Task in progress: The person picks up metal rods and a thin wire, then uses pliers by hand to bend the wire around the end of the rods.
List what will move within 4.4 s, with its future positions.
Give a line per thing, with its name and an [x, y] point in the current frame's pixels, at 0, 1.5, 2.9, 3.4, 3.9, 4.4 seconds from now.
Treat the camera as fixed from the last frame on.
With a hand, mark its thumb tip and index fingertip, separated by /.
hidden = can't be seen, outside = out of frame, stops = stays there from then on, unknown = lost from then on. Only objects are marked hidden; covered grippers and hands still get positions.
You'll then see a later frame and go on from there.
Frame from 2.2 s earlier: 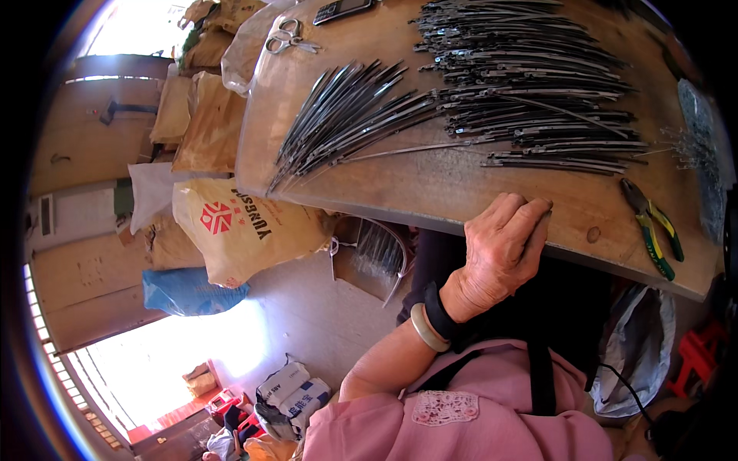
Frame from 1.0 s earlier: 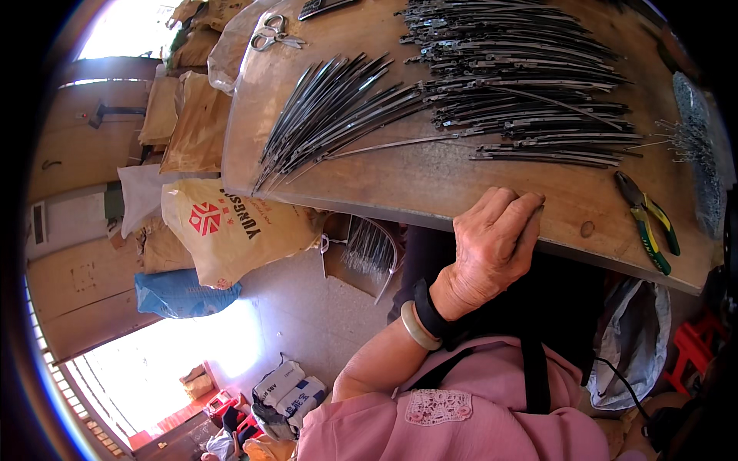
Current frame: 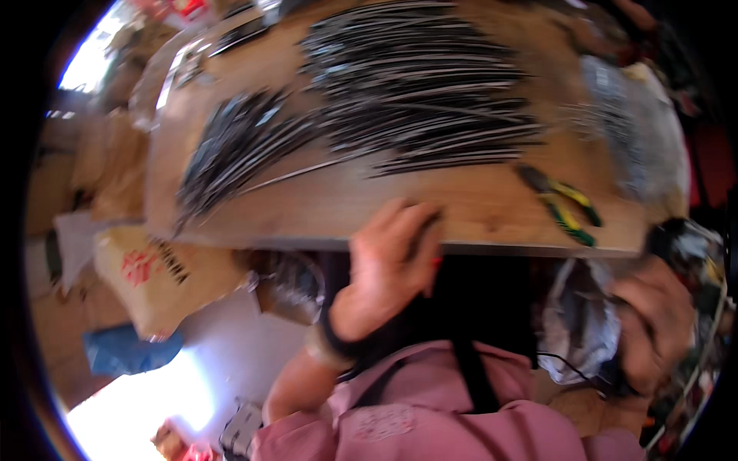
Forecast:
hinged metal rods: hidden [522, 293] [519, 236] [501, 219] [372, 167] [452, 193]
left hand: [432, 223]/[434, 209] [463, 299]/[478, 288] [458, 314]/[439, 237] [466, 289]/[468, 278] [378, 237]/[383, 207] [472, 261]/[469, 244]
right hand: [615, 314]/[616, 285] [516, 317]/[520, 296] [495, 268]/[488, 263] [527, 263]/[526, 246] [582, 134]/[583, 127] [580, 233]/[579, 221]

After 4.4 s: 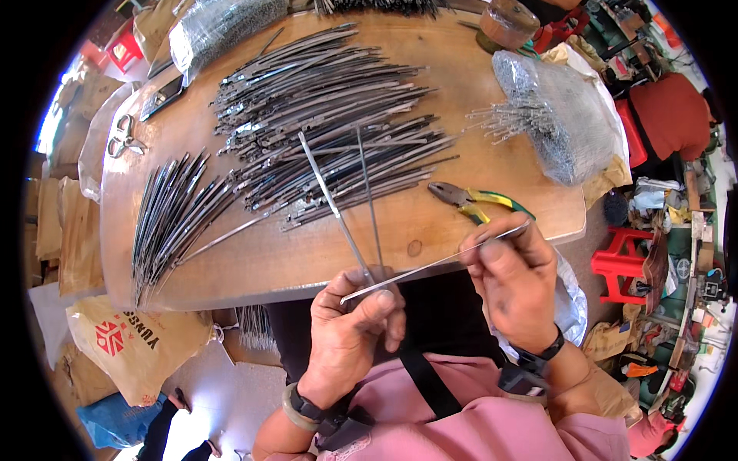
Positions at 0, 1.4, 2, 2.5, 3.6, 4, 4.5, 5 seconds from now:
yellow-green pliers: [473, 202] [473, 202] [473, 202] [466, 204] [455, 300] [423, 306] [437, 305] [485, 267]
hinged metal rods: [355, 236] [369, 283] [353, 300] [369, 290] [428, 304] [407, 308] [407, 304] [310, 287]
thin wire: [432, 264] [405, 303] [381, 328] [383, 328] hidden hidden hidden hidden
left hand: [388, 296]/[383, 280] [374, 337]/[373, 328] [359, 338]/[368, 317] [387, 303]/[399, 308] [398, 309]/[392, 305] [383, 305]/[373, 307] [388, 309]/[381, 307] [245, 315]/[241, 316]
right hand: [492, 244]/[488, 232] [457, 281]/[457, 274] [433, 297]/[432, 290] [468, 245]/[482, 205] [458, 340]/[456, 304] [438, 333]/[446, 307] [445, 340]/[450, 311] [490, 294]/[489, 266]

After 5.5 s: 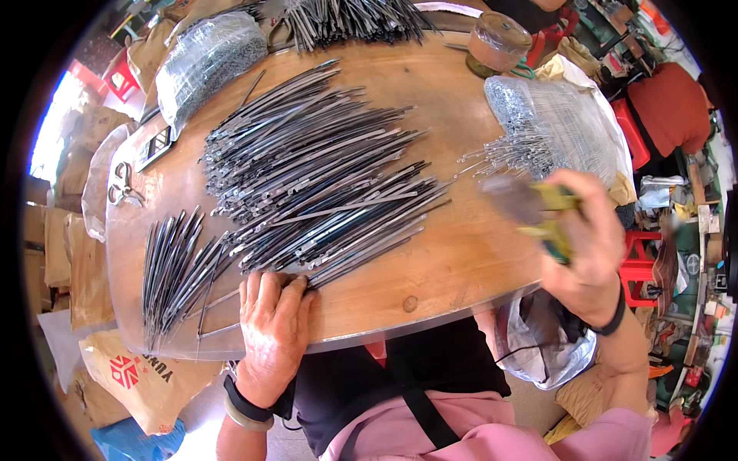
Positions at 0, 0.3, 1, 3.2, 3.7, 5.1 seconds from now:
yellow-green pliers: [544, 213] [661, 208] [698, 330] [414, 337] [403, 354] [463, 352]
hinged metal rods: hidden hidden [390, 308] [365, 340] [384, 332] [432, 375]
thin wire: hidden [594, 199] [630, 277] [403, 372] [382, 395] hidden
left hand: [304, 294]/[300, 275] [307, 286]/[307, 269] [363, 373]/[365, 356] [378, 392]/[387, 377] [401, 370]/[405, 367] [393, 372]/[402, 364]
right hand: [546, 223]/[552, 215] [604, 218]/[616, 215] [650, 305]/[654, 296] [456, 349]/[444, 334] [442, 359]/[434, 347] [466, 379]/[463, 354]

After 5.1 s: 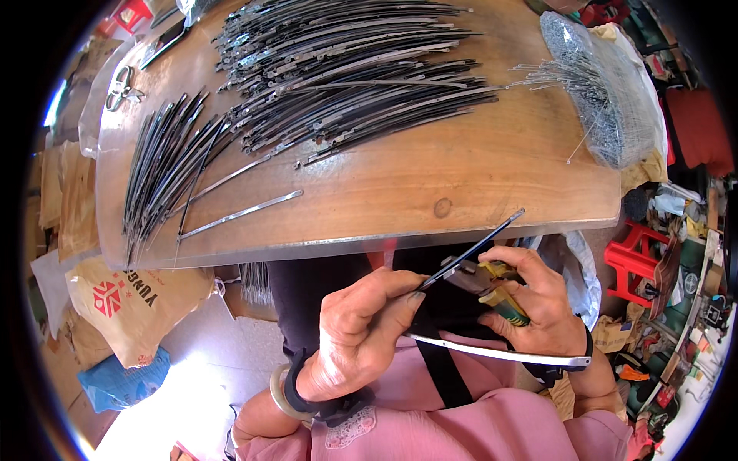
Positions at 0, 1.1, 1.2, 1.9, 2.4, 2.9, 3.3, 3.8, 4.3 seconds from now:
yellow-green pliers: [489, 285] [492, 194] [487, 202] [595, 238] [725, 249] [673, 243] [595, 205] [614, 212] [553, 228]
hinged metal rods: [231, 217] [234, 191] [206, 172] hidden hidden hidden hidden hidden hidden
hinged metal rods: [455, 305] [228, 186] [205, 164] hidden hidden hidden hidden hidden hidden
hinged metal rods: hidden hidden hidden hidden hidden [371, 205] [443, 191] [382, 237] [410, 248]
thin wire: hidden hidden hidden hidden [665, 195] [598, 261] [507, 321] [472, 282] [460, 280]
left hand: [408, 297]/[421, 286] [220, 219]/[206, 194] [196, 208]/[188, 195] [303, 176]/[307, 143] [283, 188]/[291, 166] [292, 281]/[305, 252] [415, 319]/[425, 281] [414, 312]/[408, 300] [406, 317]/[401, 314]
right hand: [484, 320]/[488, 287] [468, 244]/[488, 233] [465, 248]/[485, 237] [591, 219]/[599, 207] [681, 226]/[689, 216] [656, 246]/[654, 233] [600, 255]/[587, 241] [571, 257]/[570, 244] [516, 265]/[522, 247]

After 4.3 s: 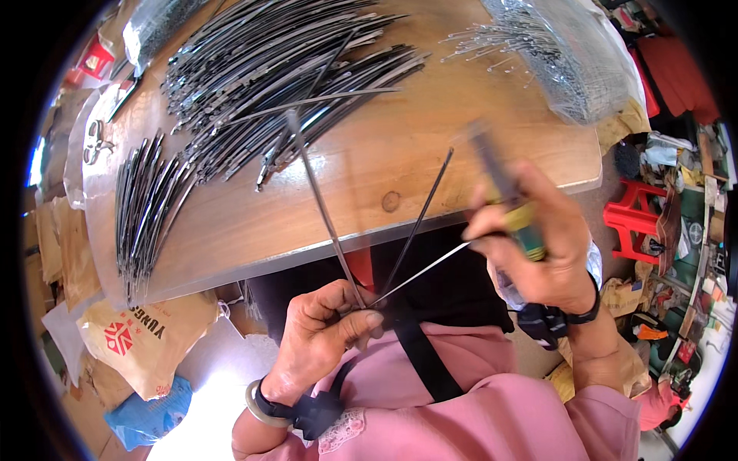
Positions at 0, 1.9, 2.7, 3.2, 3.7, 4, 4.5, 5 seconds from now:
yellow-green pliers: [511, 202] [442, 272] [518, 86] [656, 223] [653, 152] [633, 148] [614, 157] [637, 171]
hinged metal rods: [357, 248] [399, 284] [216, 214] [213, 224] stops
hinged metal rods: hidden hidden hidden hidden hidden [345, 133] [355, 158] [337, 228]
thin wire: hidden hidden hidden [556, 180] [519, 171] [498, 188] [486, 231] [483, 261]
left hand: [377, 316]/[372, 313] [368, 288]/[368, 285] [175, 239]/[158, 219] [275, 182]/[268, 168] [261, 199]/[254, 169] [259, 188]/[256, 173] [269, 233]/[264, 230] [388, 301]/[388, 282]
right hand: [477, 248]/[478, 228] [458, 314]/[450, 280] [546, 110]/[548, 96] [581, 195]/[592, 182] [597, 188]/[602, 172] [583, 188]/[588, 172] [603, 191]/[593, 174] [597, 232]/[590, 205]

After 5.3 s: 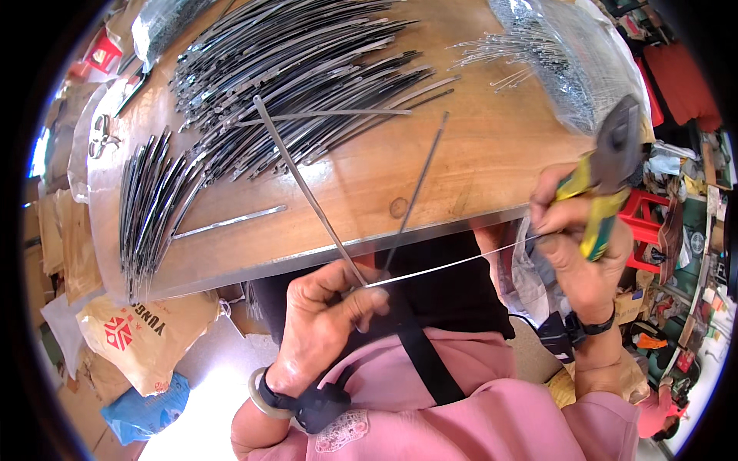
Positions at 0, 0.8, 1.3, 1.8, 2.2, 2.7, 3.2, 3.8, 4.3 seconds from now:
yellow-green pliers: [602, 182] [414, 245] [404, 295] [457, 286] [410, 295] [481, 77] hidden [602, 191] [586, 176]
hinged metal rods: [346, 225] [365, 248] [383, 255] [424, 291] [376, 291] [230, 223] [219, 214] stops
hinged metal rods: hidden hidden hidden hidden hidden hidden hidden [398, 277] [294, 222]
thin wire: [450, 264] [410, 288] hidden hidden hidden hidden hidden hidden hidden
thin wire: hidden hidden hidden hidden hidden hidden [625, 96] [556, 234] [491, 312]
left hand: [382, 294]/[383, 283] [391, 326]/[394, 313] [407, 309]/[410, 303] [390, 297]/[389, 292] [352, 290]/[346, 295] [197, 253]/[176, 225] [321, 164]/[319, 147] [301, 281]/[305, 279] [353, 322]/[358, 285]
right hand: [536, 251]/[546, 222] [467, 269]/[453, 247] [453, 307]/[447, 284] [465, 328]/[465, 297] [435, 328]/[440, 299] [532, 116]/[524, 88] [710, 156]/[709, 124] [607, 223]/[597, 216] [586, 233]/[576, 229]

